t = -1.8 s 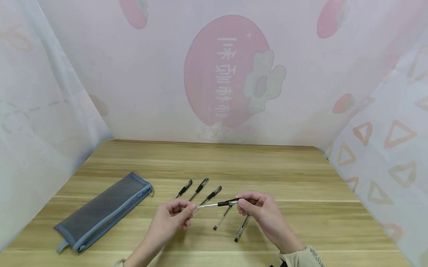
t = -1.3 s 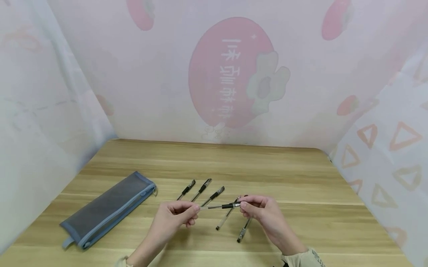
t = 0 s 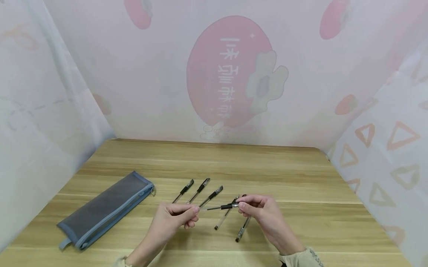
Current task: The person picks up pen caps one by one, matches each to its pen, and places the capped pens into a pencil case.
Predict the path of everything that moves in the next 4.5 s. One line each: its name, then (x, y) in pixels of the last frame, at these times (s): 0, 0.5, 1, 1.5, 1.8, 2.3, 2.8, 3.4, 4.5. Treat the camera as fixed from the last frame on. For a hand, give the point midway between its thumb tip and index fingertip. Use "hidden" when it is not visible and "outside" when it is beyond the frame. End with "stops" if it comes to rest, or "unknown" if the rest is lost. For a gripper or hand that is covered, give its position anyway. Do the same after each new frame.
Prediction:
clear gel pen with black grip: (217, 208) (218, 205) (219, 204) (219, 205) (219, 205) (221, 204) (228, 204) (223, 200) (218, 203)
left hand: (194, 210) (194, 208) (194, 206) (195, 207) (195, 207) (196, 208) (206, 217) (205, 215) (199, 217)
right hand: (232, 203) (232, 201) (233, 199) (233, 199) (234, 198) (235, 197) (242, 193) (232, 186) (226, 188)

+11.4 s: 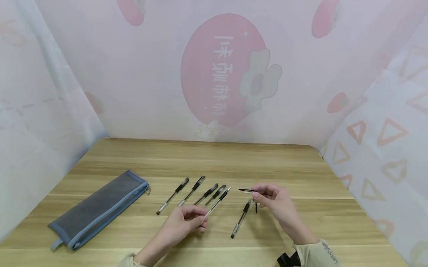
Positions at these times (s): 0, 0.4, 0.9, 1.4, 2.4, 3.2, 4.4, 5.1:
clear gel pen with black grip: (217, 202) (221, 209) (225, 211) (224, 211) (225, 211) (221, 208) (225, 205) (225, 205)
clear pen cap with black clip: (248, 191) (248, 192) (247, 194) (245, 197) (243, 204) (237, 206) (242, 202) (242, 201)
right hand: (246, 192) (245, 193) (243, 195) (241, 197) (238, 201) (235, 204) (240, 199) (239, 198)

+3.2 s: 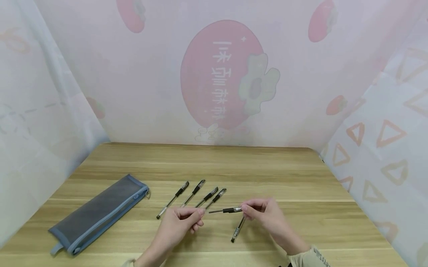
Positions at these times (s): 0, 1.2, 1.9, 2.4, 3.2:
clear gel pen with black grip: (221, 211) (225, 208) (225, 208) (233, 210) (231, 207)
clear pen cap with black clip: (237, 209) (242, 205) (242, 204) (246, 199) (242, 195)
left hand: (199, 211) (201, 211) (201, 212) (214, 222) (215, 221)
right hand: (235, 207) (240, 202) (239, 201) (243, 196) (238, 195)

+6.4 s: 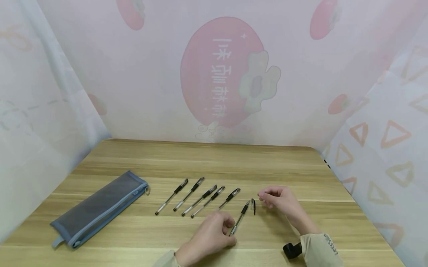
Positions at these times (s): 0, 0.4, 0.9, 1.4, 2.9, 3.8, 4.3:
clear gel pen with black grip: (240, 218) (238, 215) (237, 215) (234, 214) (231, 216) (232, 206) (234, 197)
clear pen cap with black clip: (253, 206) (253, 206) (253, 206) (253, 206) (254, 209) (259, 197) (269, 191)
left hand: (230, 233) (221, 229) (218, 228) (213, 228) (209, 226) (209, 218) (211, 209)
right hand: (253, 195) (258, 195) (264, 196) (256, 201) (250, 206) (258, 197) (268, 190)

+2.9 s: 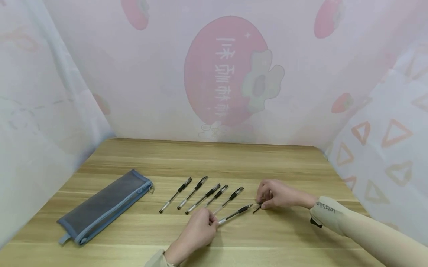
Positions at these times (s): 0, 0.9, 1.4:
clear gel pen with black grip: (235, 214) (236, 204) (238, 195)
clear pen cap with black clip: (257, 208) (263, 195) (273, 190)
left hand: (213, 224) (213, 216) (215, 207)
right hand: (253, 205) (262, 196) (272, 188)

